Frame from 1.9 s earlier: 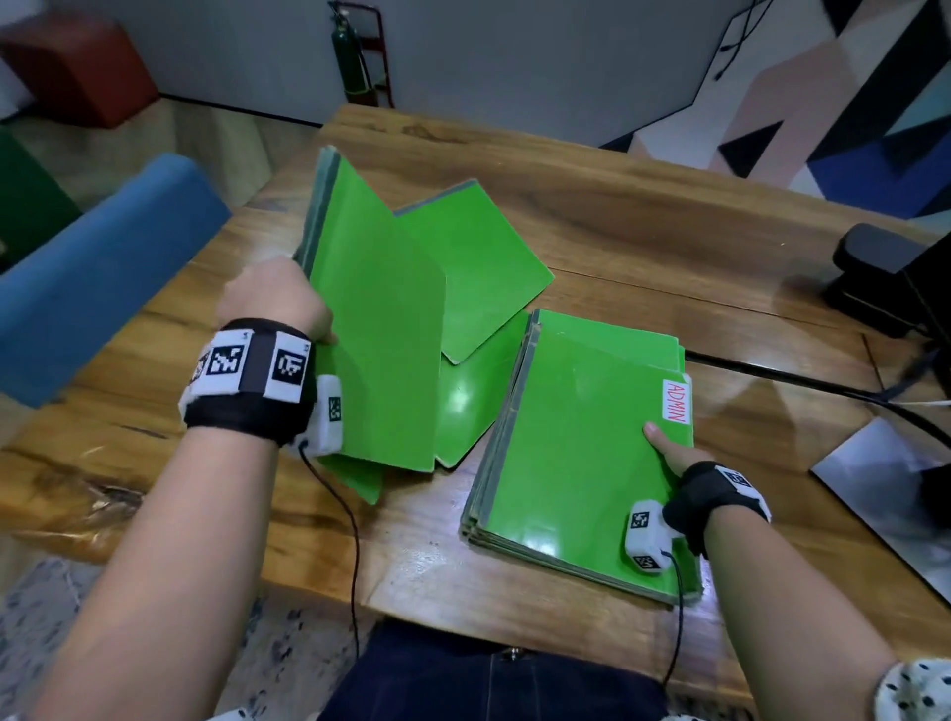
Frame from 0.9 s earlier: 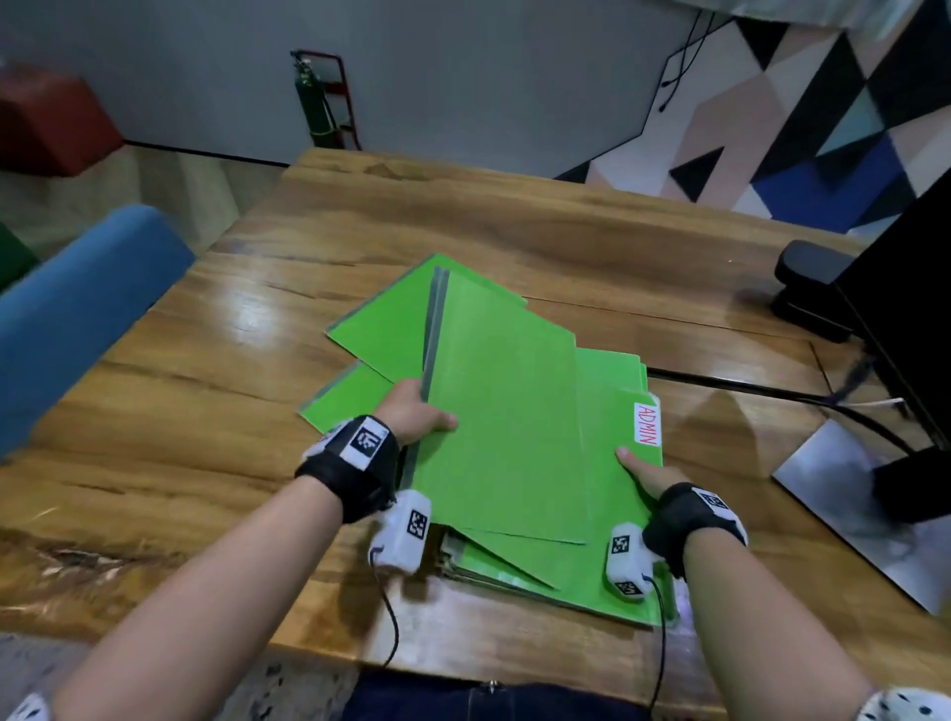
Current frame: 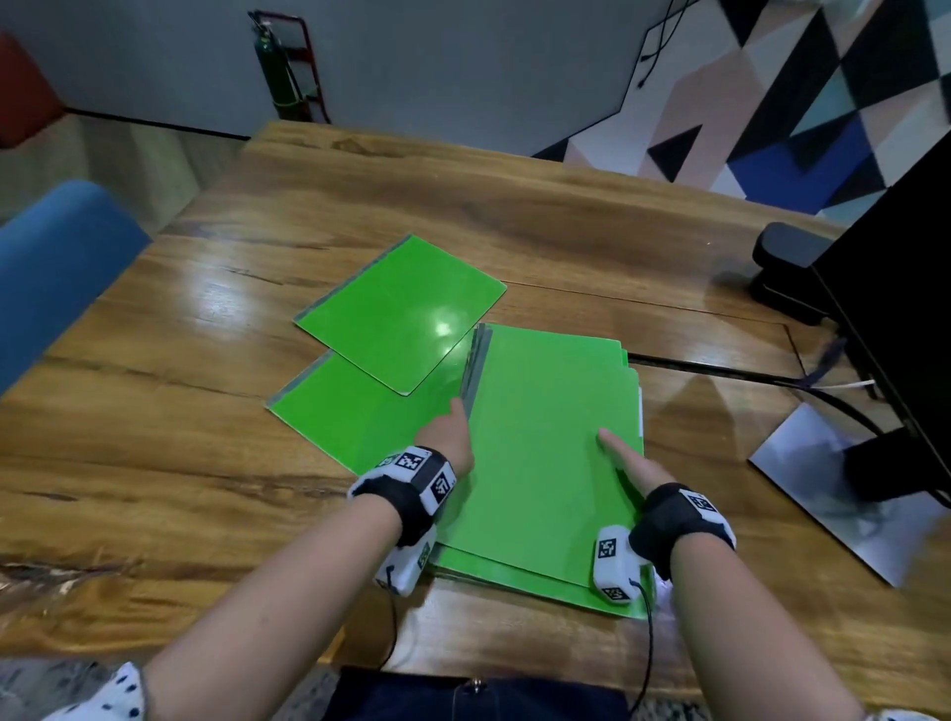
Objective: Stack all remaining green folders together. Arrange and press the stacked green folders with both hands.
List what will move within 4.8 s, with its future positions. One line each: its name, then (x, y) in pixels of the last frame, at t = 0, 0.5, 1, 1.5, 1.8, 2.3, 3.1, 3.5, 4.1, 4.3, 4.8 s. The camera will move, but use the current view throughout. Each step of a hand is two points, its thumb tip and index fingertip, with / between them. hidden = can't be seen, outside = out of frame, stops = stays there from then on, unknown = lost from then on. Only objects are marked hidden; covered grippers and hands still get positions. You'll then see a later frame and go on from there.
stack of green folders: (538, 483) (538, 483) (538, 483) (538, 483) (538, 483) (538, 483) (538, 483) (503, 419) (637, 291) (673, 307) (610, 282)
green folder with grey spine: (401, 312) (401, 312) (337, 347) (336, 409) (348, 421) (346, 397) (493, 440) hidden hidden hidden hidden
green folder with grey spine: (360, 413) (362, 420) (368, 483) (387, 534) (381, 536) (376, 523) hidden hidden hidden hidden hidden
left hand: (462, 452)/(455, 411) (400, 473)/(382, 423) (419, 458)/(390, 458) (417, 499)/(402, 487) (300, 442)/(271, 456) (306, 414)/(267, 399) (455, 473)/(420, 439) (464, 395)/(418, 411) (470, 337)/(437, 282) (471, 373)/(453, 304) (452, 195)/(446, 208)
right hand: (593, 428)/(620, 460) (589, 447)/(632, 470) (582, 450)/(630, 470) (580, 451)/(629, 470) (584, 452)/(635, 469) (581, 449)/(627, 467) (572, 411)/(597, 446) (551, 395)/(588, 435) (583, 345)/(631, 334) (581, 376)/(610, 360) (677, 256)/(665, 252)

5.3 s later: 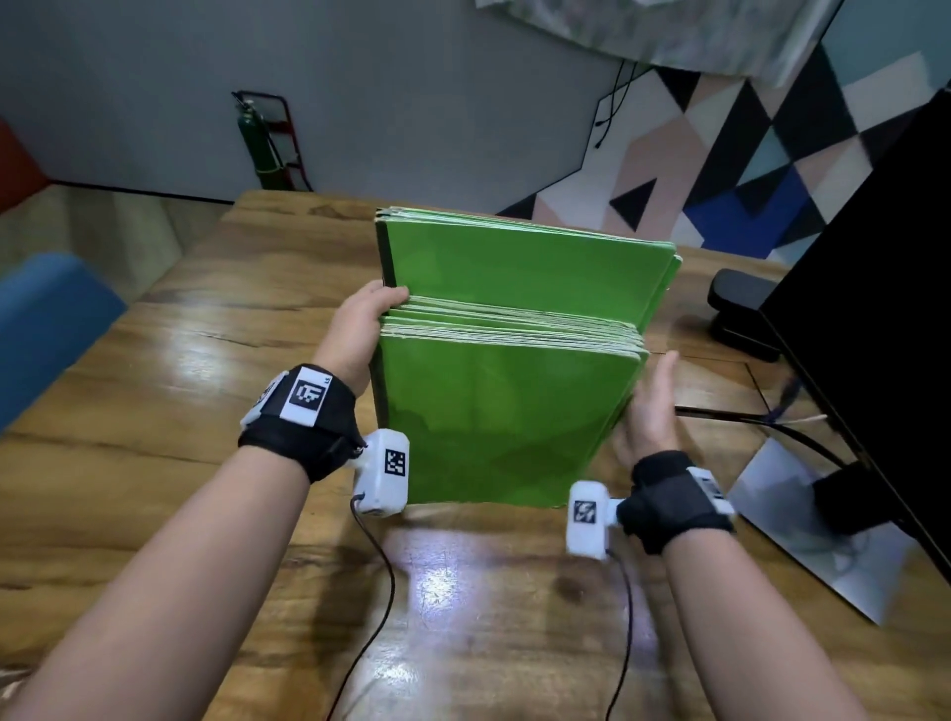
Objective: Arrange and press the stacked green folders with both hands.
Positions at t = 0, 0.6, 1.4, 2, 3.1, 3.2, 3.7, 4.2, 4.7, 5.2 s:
left hand: (407, 290)/(423, 294) (344, 250)/(410, 263) (392, 283)/(405, 291) (388, 302)/(387, 275) (398, 267)/(403, 266) (405, 272)/(416, 275) (392, 287)/(415, 296) (392, 288)/(415, 292) (394, 275)/(411, 291) (367, 273)/(405, 287)
right hand: (675, 336)/(593, 341) (661, 296)/(598, 317) (609, 322)/(598, 294) (627, 300)/(617, 305) (609, 336)/(615, 335) (627, 311)/(614, 312) (612, 268)/(681, 213) (683, 276)/(651, 287) (648, 298)/(617, 302) (552, 388)/(614, 346)

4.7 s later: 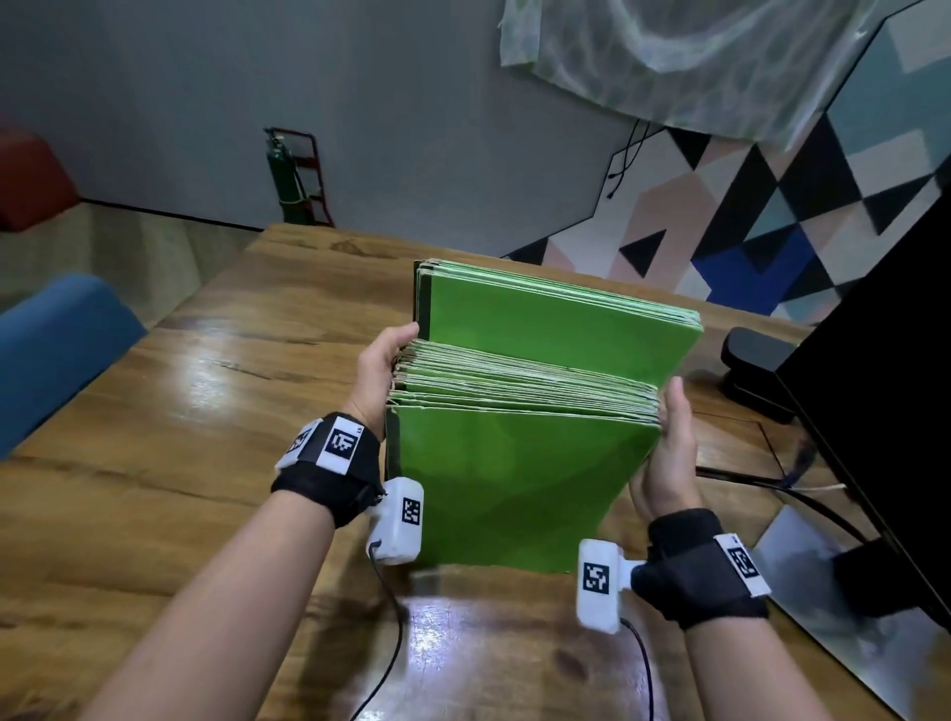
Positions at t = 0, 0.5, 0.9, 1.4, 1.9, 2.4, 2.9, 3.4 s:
stack of green folders: (532, 416) (528, 411) (531, 409) (540, 412) (555, 418) (611, 508) (632, 499) (633, 498)
left hand: (420, 329)/(437, 346) (401, 334)/(429, 340) (451, 486)/(424, 420) (427, 520)/(417, 467) (474, 511)/(458, 463) (579, 541)/(535, 534) (589, 520)/(542, 502) (591, 500)/(534, 492)
right hand: (675, 370)/(640, 366) (571, 450)/(634, 409) (570, 466)/(638, 438) (548, 525)/(581, 499) (594, 520)/(618, 494) (669, 548)/(679, 549) (681, 540)/(694, 546) (699, 504)/(711, 506)

